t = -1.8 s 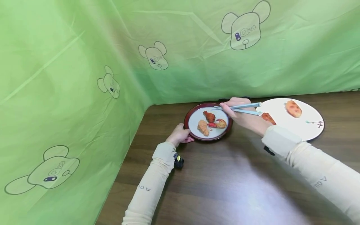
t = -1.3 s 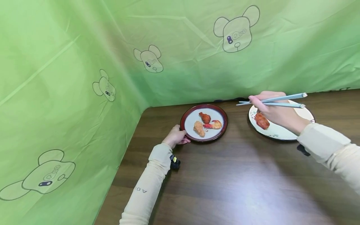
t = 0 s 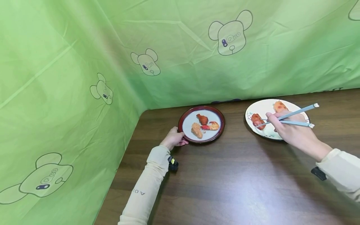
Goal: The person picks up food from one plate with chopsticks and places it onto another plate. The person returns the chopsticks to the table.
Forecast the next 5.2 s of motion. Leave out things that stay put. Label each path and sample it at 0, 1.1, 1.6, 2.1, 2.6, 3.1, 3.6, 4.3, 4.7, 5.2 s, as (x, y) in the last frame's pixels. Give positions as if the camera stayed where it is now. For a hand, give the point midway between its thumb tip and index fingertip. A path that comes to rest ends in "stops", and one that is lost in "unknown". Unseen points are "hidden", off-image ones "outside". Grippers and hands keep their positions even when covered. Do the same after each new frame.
light blue chopsticks: (285, 119) (283, 119) (289, 112) (294, 111) (283, 115) (284, 112) (283, 111) (289, 108) (287, 107) (282, 109)
reddish-brown chicken wing: (258, 122) (257, 121) (260, 118) (256, 116) (255, 115) (254, 112) (255, 115) (257, 115) stops
right hand: (279, 120) (281, 121) (280, 111) (281, 108) (271, 116) (273, 114) (274, 109) (278, 106) (275, 106) (271, 106)

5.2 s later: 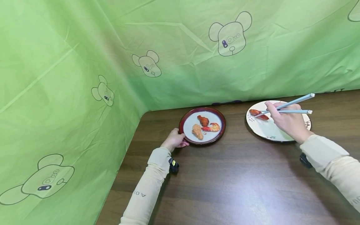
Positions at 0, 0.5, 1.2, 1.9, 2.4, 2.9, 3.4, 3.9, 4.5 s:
light blue chopsticks: (283, 109) (281, 113) (282, 114) (280, 110) (264, 109) (250, 108) (241, 110) (232, 113) (237, 110)
reddish-brown chicken wing: (259, 115) (259, 117) (259, 116) (249, 113) (232, 114) (219, 119) (216, 120) (216, 119) (215, 117)
right hand: (272, 106) (276, 115) (276, 116) (267, 106) (251, 106) (239, 106) (231, 111) (224, 113) (227, 112)

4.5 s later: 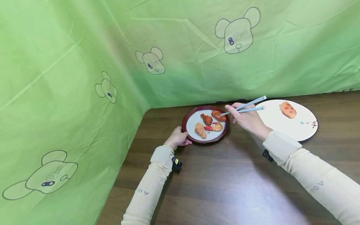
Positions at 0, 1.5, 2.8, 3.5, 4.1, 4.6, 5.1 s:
light blue chopsticks: (242, 109) (332, 92) (324, 95) (305, 97) (321, 98) (319, 99) (303, 97)
pale orange spotted chicken wing: (288, 110) (288, 110) (283, 111) (280, 112) (280, 114) (277, 112) (259, 110)
right hand: (232, 111) (315, 98) (308, 95) (296, 99) (309, 95) (308, 94) (290, 92)

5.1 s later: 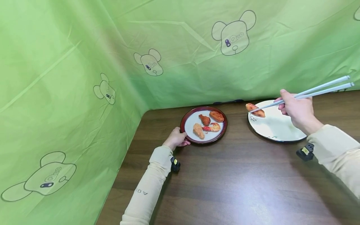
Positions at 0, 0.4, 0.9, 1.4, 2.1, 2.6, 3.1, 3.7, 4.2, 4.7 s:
light blue chopsticks: (298, 97) (274, 97) (246, 99) (226, 104) (217, 108) (216, 108) (214, 108) (231, 111) (255, 157) (254, 172)
pale orange spotted chicken wing: (255, 111) (238, 111) (215, 112) (199, 116) (194, 119) (192, 121) stops
right hand: (285, 93) (264, 93) (237, 95) (216, 102) (209, 107) (209, 106) (206, 106) (216, 114) (245, 152) (254, 163)

